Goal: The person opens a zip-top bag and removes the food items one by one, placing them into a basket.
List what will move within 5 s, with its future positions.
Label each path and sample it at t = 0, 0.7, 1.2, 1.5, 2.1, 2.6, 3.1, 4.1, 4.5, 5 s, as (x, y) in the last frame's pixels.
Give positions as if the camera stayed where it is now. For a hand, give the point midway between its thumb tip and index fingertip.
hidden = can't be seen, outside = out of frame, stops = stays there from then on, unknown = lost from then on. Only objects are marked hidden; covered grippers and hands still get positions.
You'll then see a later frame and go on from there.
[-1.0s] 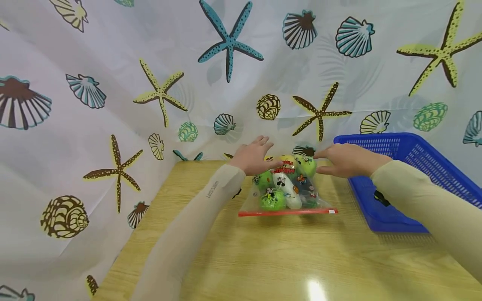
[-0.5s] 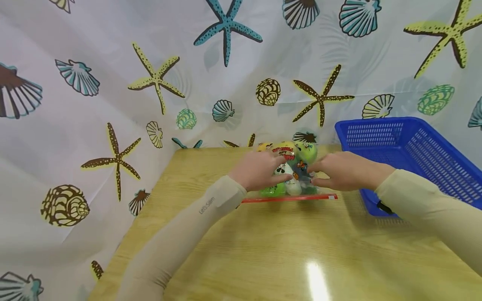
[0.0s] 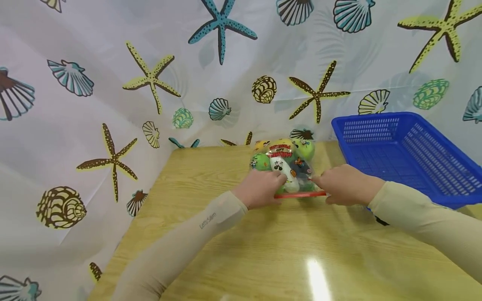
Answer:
small bumpy green toy vegetable: hidden hidden (268, 160) (262, 154) (262, 151) (255, 151) (255, 152) (258, 146) stops
white toy radish with green leaves: (285, 172) (279, 164) (285, 169) (283, 162) (283, 160) hidden hidden (282, 160) stops
left hand: (280, 192) (266, 183) (259, 158) (257, 145) (268, 136) (317, 136) (314, 136) (244, 132) (232, 132) (239, 136)
right hand: (320, 193) (321, 180) (319, 163) (316, 144) (322, 140) (318, 141) (318, 142) (320, 139) stops

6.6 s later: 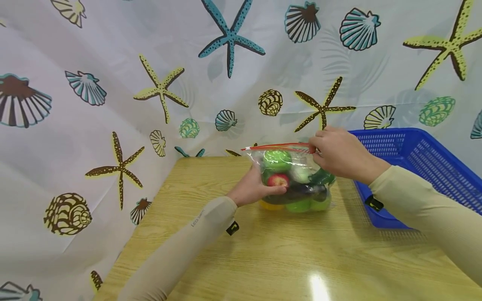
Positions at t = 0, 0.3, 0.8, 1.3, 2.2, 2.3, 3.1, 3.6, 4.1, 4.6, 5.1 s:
small bumpy green toy vegetable: (277, 161) (277, 161) (279, 159) (279, 159) (278, 158) (279, 157) (303, 144) (360, 137) (392, 168) (365, 162) (365, 162)
left hand: (279, 170) (277, 169) (279, 170) (279, 171) (282, 177) (282, 179) (283, 182) stops

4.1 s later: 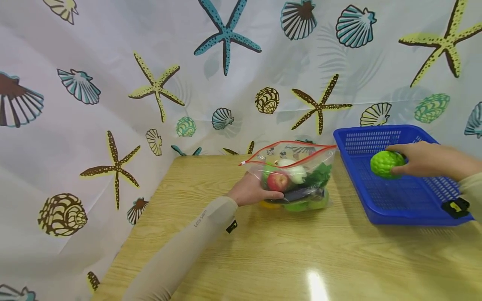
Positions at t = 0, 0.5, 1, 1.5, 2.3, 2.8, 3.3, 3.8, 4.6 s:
small bumpy green toy vegetable: (388, 165) (361, 156) stops
white toy radish with green leaves: (293, 171) (293, 171) (293, 171) (293, 171) (293, 171) (291, 169) (291, 160) (287, 150) (315, 119)
right hand: (381, 160) (371, 163) (335, 141) (294, 153) (289, 170) (288, 173) (289, 161) (289, 149) (320, 118)

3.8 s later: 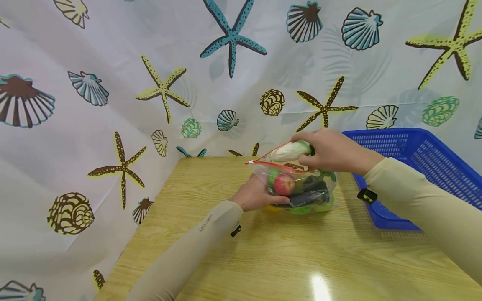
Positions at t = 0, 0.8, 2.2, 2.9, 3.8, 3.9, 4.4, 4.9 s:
white toy radish with green leaves: (292, 152) (321, 122) (396, 178) stops
red toy apple: (284, 185) (284, 185) (284, 185) (284, 185) (294, 181) (294, 181) (293, 182) (296, 173)
right hand: (293, 151) (326, 120) (381, 153) (309, 150) (289, 175) (288, 177) (288, 183) (290, 172)

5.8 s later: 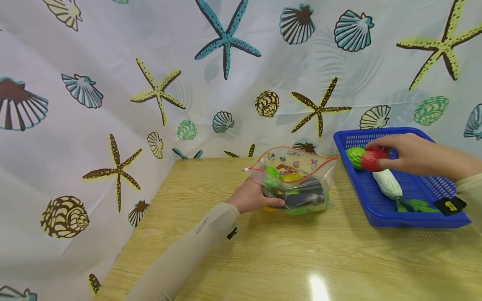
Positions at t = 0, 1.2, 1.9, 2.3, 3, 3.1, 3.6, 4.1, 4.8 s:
red toy apple: (374, 160) (380, 202) stops
dark toy avocado: (311, 186) (311, 186) hidden hidden (298, 184) (297, 183) (297, 180) (317, 156) (380, 167)
right hand: (363, 158) (316, 159) (293, 175) (295, 182) (302, 187) (301, 187) (293, 183) (310, 154) (364, 162)

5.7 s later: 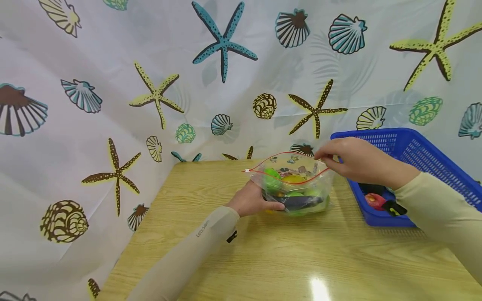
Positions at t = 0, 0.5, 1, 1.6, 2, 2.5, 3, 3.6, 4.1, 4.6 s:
green toy cabbage: (272, 179) (272, 179) (272, 180) (273, 180) (273, 179) (278, 176) (294, 162) (366, 161) (406, 190) (407, 202)
right hand: (316, 162) (287, 177) (276, 179) (271, 179) (270, 179) (274, 177) (294, 160) (360, 159) (399, 185) (353, 172)

